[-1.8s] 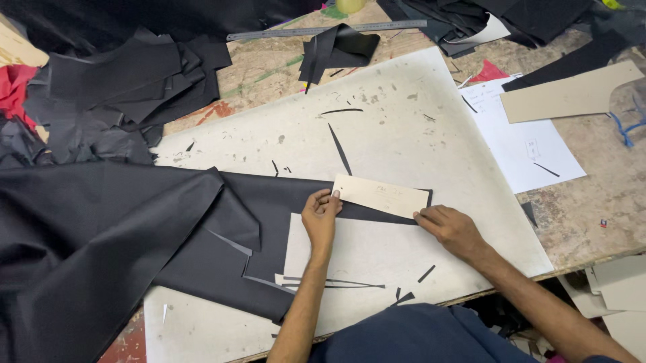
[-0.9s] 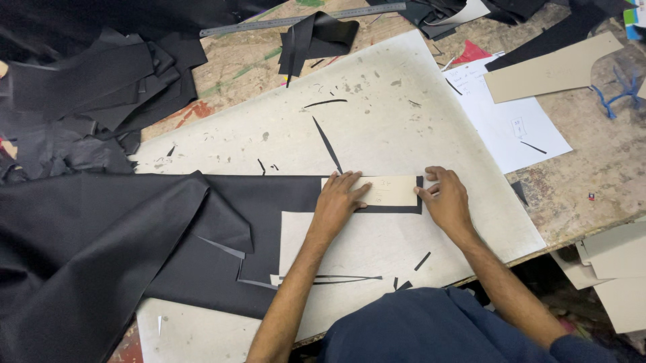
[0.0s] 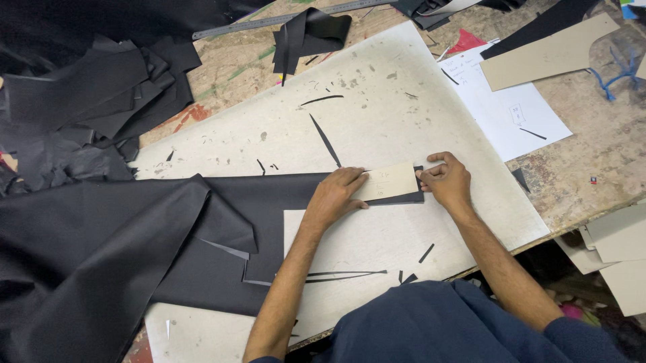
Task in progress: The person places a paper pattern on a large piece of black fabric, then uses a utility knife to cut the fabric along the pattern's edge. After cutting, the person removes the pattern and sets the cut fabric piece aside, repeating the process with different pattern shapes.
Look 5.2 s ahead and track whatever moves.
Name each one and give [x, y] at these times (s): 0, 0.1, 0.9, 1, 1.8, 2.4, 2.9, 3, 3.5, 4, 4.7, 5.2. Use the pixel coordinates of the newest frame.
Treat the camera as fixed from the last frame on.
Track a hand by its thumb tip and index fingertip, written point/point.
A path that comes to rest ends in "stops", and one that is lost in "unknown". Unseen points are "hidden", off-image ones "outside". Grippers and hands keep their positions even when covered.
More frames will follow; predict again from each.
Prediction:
rectangular paper pattern: [372, 184] [372, 184] [370, 184] [370, 184] [371, 174] [367, 181] [367, 182] [368, 182] [368, 179] [369, 175] [361, 175] [337, 183]
left hand: [366, 208]/[366, 176] [367, 208]/[369, 178] [372, 204]/[379, 180] [371, 202]/[380, 179] [391, 188]/[400, 175] [390, 199]/[398, 189] [390, 202]/[399, 194] [387, 203]/[400, 194] [331, 196]/[335, 177] [326, 185]/[334, 175] [390, 182]/[359, 156] [370, 187]/[330, 168]
right hand: [420, 173]/[429, 161] [420, 173]/[428, 161] [420, 171]/[427, 161] [420, 172]/[426, 160] [425, 175]/[424, 165] [415, 183]/[418, 164] [412, 190]/[413, 166] [411, 190]/[412, 167] [409, 184]/[411, 164] [407, 180]/[410, 161] [401, 178]/[403, 159] [426, 216]/[426, 186]

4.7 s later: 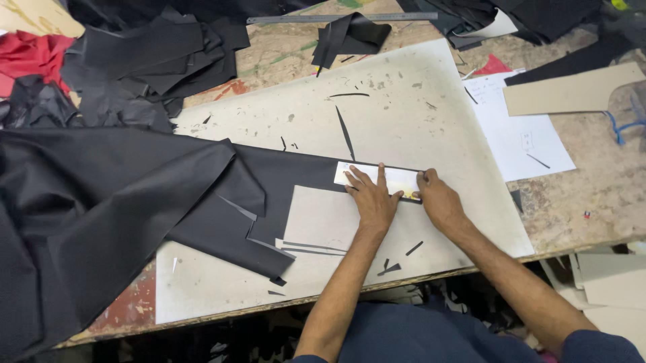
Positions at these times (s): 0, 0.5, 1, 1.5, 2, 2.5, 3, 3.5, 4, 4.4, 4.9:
rectangular paper pattern: [378, 180] [353, 183] [343, 189] [353, 185] [361, 184] [362, 180] [359, 181] [358, 182] [360, 176] stops
teal utility knife: [473, 226] [473, 226] [438, 206] [403, 165] [415, 107] [330, 160] [364, 162] [400, 165] [340, 148] [296, 159] [330, 111]
left hand: [403, 193]/[379, 162] [383, 193]/[349, 168] [374, 199]/[324, 177] [384, 195]/[333, 174] [393, 193]/[341, 174] [389, 189]/[335, 170] [388, 191]/[327, 170] [386, 191]/[325, 171] [387, 187]/[330, 169] [391, 185]/[339, 172] [393, 186]/[339, 169]
right hand: [415, 192]/[421, 174] [431, 231]/[437, 204] [416, 227]/[418, 218] [403, 201]/[392, 203] [422, 134]/[414, 135] [328, 162]/[322, 156] [328, 162]/[323, 158] [409, 177]/[401, 169] [360, 149]/[351, 143] [319, 175]/[316, 176] [343, 125]/[332, 125]

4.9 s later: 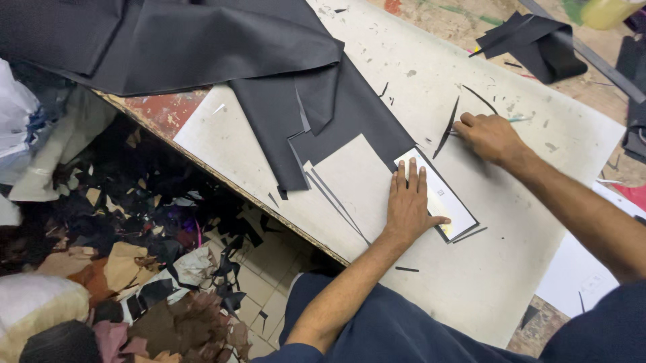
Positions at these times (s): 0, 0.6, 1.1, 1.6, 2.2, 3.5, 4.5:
rectangular paper pattern: [435, 195] [427, 192] [423, 198] [414, 197] [416, 184] [393, 133] [394, 148]
teal utility knife: [491, 125] hidden hidden [466, 240] [451, 211] [502, 242] [408, 187]
black fabric rectangle: hidden hidden hidden hidden hidden [517, 233] [488, 194]
left hand: [450, 224]/[420, 169] [436, 213]/[413, 163] [419, 205]/[409, 166] [432, 227]/[404, 166] [417, 181]/[395, 133] [375, 106]/[374, 93] [373, 127]/[377, 107]
right hand: [461, 135]/[452, 125] [423, 160]/[426, 156] [411, 166]/[417, 164] [454, 230]/[452, 212] [438, 218]/[457, 201] [490, 243]/[512, 233] [402, 187]/[412, 173]

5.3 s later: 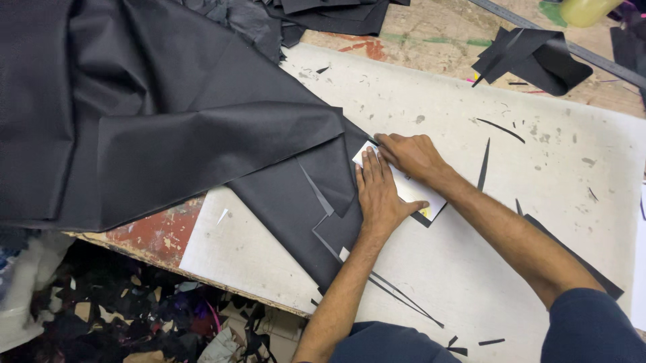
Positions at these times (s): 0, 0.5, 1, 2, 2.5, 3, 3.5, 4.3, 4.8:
rectangular paper pattern: [403, 183] [403, 183] [405, 182] [404, 184] [411, 182] [398, 178] [400, 188] [412, 181] [416, 188]
teal utility knife: hidden hidden [478, 215] [417, 170] [492, 234] [384, 171] [362, 162] [427, 141] [377, 131]
left hand: [430, 205]/[380, 156] [429, 206]/[379, 156] [430, 205]/[381, 154] [432, 209]/[401, 163] [433, 207]/[404, 162] [370, 153]/[391, 146] [377, 157]/[389, 150] [415, 191]/[389, 175] [422, 199]/[392, 175]
right hand: [381, 150]/[379, 135] [386, 149]/[384, 141] [489, 229]/[477, 209] [424, 178]/[419, 164] [498, 246]/[491, 224] [383, 176]/[378, 160] [371, 176]/[364, 164] [434, 144]/[428, 138] [379, 158]/[370, 154]

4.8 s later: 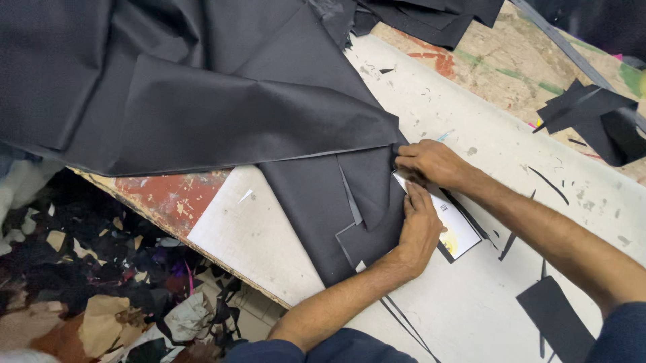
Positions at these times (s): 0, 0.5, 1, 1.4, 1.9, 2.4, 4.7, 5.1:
rectangular paper pattern: [439, 213] [437, 200] [428, 145] [406, 119] [401, 117] [441, 216] [443, 295] [521, 323]
teal utility knife: [428, 149] [520, 139] [521, 183] stops
black fabric rectangle: [558, 321] [558, 321] [558, 321] [558, 321] [558, 321] [567, 357] outside outside
black fabric rectangle: hidden hidden [427, 201] [419, 193] [530, 302] [551, 332] outside outside
long black fabric strip: [596, 119] [596, 119] [596, 119] [596, 119] [596, 119] [596, 119] outside [543, 234]
left hand: [442, 225]/[419, 194] [441, 222]/[418, 165] [399, 125]/[398, 118] [375, 124]/[369, 119] [372, 119]/[367, 111] [406, 222]/[401, 216] outside [443, 225]/[439, 218]
right hand: [409, 173]/[402, 166] [488, 128]/[480, 117] [458, 209]/[462, 201] [424, 203]/[437, 193] [528, 314]/[557, 302] [564, 342]/[571, 321] [464, 328]/[465, 320] [524, 353]/[517, 347]

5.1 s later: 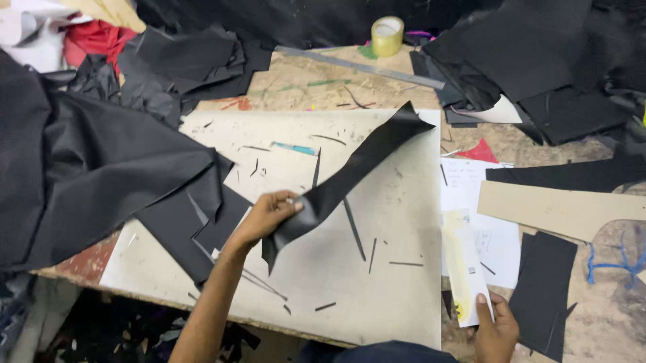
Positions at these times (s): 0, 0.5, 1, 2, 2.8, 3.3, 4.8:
rectangular paper pattern: [465, 268] [399, 243] [327, 252] [327, 256] [325, 258] [379, 225] [453, 211]
long black fabric strip: [350, 176] [345, 206] [351, 204] [351, 204] [351, 204] [356, 203] [357, 271]
left hand: [299, 207]/[302, 204] [273, 282]/[269, 277] [280, 285]/[272, 275] [306, 301]/[293, 286] [304, 302]/[291, 284] [302, 287]/[289, 274] [256, 224]/[256, 220]
right hand: [478, 296]/[476, 294] [426, 269]/[424, 256] [342, 219]/[329, 217] [365, 238]/[359, 227] [356, 241]/[357, 227] [413, 213]/[416, 203] [465, 314]/[468, 301]

